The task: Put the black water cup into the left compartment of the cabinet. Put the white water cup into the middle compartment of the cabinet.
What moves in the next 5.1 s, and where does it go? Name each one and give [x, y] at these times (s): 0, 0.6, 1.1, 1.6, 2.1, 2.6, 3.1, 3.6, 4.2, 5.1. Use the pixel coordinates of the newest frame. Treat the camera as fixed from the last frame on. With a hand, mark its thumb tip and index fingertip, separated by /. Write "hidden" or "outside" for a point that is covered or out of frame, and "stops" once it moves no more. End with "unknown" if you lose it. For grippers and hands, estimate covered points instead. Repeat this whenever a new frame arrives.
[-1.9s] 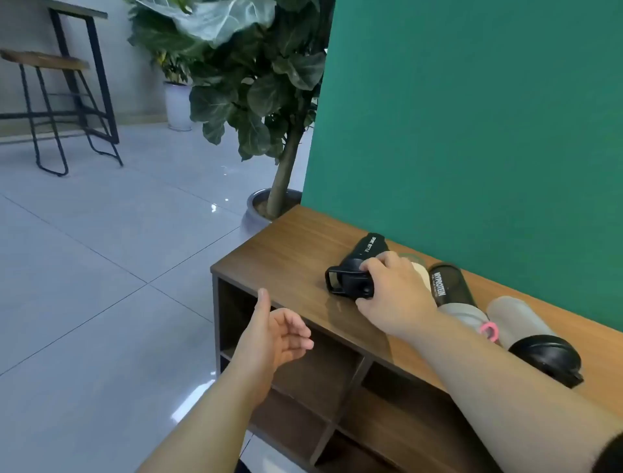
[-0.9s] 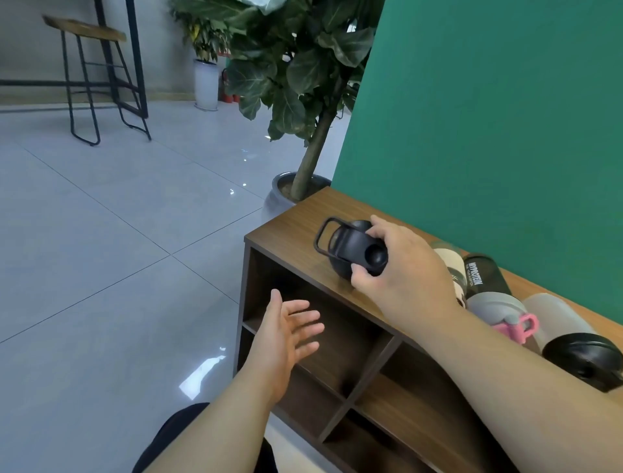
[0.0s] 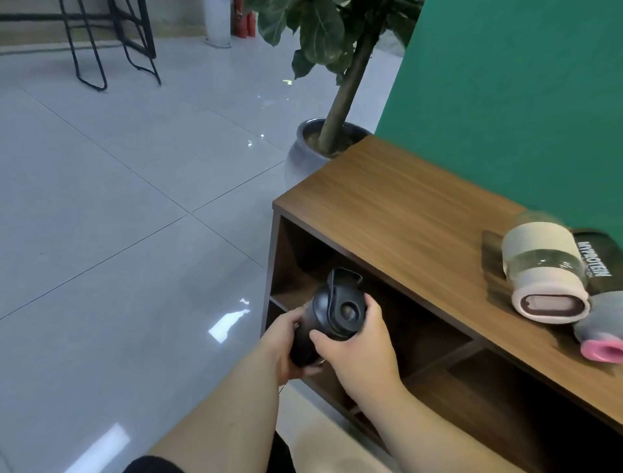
black water bottle: [328, 319] [312, 283] stops
glass cup with white lid and sleeve: [544, 267] [544, 267] [544, 267] [544, 267] [544, 267] [535, 251] [408, 308] [366, 344] [371, 323] [374, 326]
left hand: [316, 315]/[324, 327] [253, 288]/[290, 304] [260, 281]/[296, 290] [267, 283]/[287, 304] [333, 311]/[348, 315] [370, 326]/[384, 333] [328, 290]/[368, 300] [330, 327]/[343, 335] [324, 305]/[355, 333] [337, 324]/[347, 359]
right hand: [309, 338]/[346, 295] [293, 284]/[345, 266] [290, 281]/[339, 266] [313, 316]/[355, 291] [514, 311]/[536, 279] [515, 284]/[570, 265] [455, 363]/[509, 287] [354, 350]/[411, 325] [355, 320]/[385, 299] [362, 360]/[398, 328]

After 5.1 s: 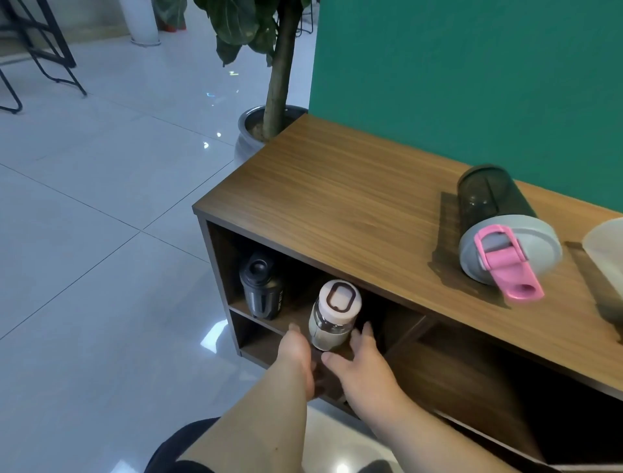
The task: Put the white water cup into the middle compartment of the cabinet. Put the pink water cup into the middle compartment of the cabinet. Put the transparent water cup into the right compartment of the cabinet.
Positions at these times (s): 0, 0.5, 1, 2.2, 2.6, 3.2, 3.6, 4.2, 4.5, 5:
dark shaker with grey and pink lid: [502, 228] [465, 221] [442, 271] [432, 371] [429, 363] [455, 369] stops
translucent shaker with black lid: [606, 256] [606, 256] [606, 256] [606, 256] [606, 256] [606, 256] [606, 256] outside outside [516, 442]
left hand: [299, 320]/[318, 353] [331, 333]/[350, 344] [355, 392]/[374, 389] [405, 375]/[435, 380] [398, 361]/[434, 372] [420, 382]/[434, 399] [487, 433]/[505, 457] [486, 419]/[507, 440] [490, 412]/[525, 446] [486, 429]/[512, 448]
right hand: [322, 357]/[358, 313] [490, 271]/[573, 203] [551, 396]/[596, 291] [438, 401]/[479, 356] [431, 381]/[462, 352] [475, 440]/[488, 379] outside outside outside outside/[608, 414]

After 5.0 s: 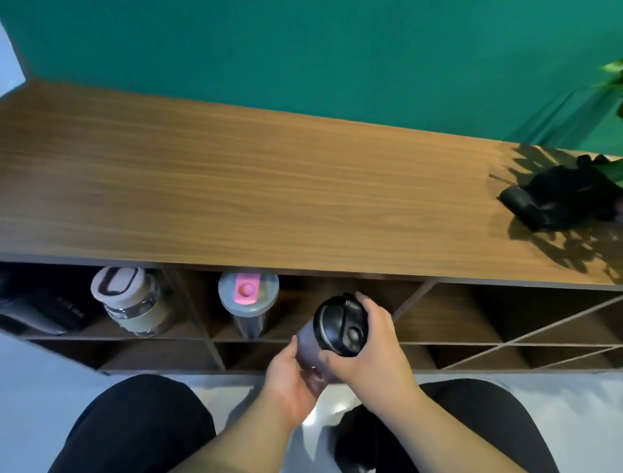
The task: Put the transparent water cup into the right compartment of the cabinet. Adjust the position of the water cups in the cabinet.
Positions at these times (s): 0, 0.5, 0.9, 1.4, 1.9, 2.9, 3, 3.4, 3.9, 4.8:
translucent shaker with black lid: [331, 336] [331, 317] [320, 314] [322, 315] [326, 310] stops
left hand: [300, 339]/[325, 344] [280, 322]/[328, 329] [277, 319]/[325, 329] [272, 318]/[324, 326] [290, 321]/[303, 324] [241, 335]/[257, 333] [215, 324]/[229, 315] [205, 314]/[219, 292] [122, 316]/[156, 321] [48, 281]/[96, 282]
right hand: [320, 357]/[352, 290] [319, 330]/[343, 282] [311, 330]/[330, 281] [311, 327]/[331, 279] [330, 340]/[363, 294] [271, 366]/[288, 323] [267, 346]/[292, 298] [253, 335]/[261, 277] [172, 392]/[171, 349] [118, 322]/[155, 274]

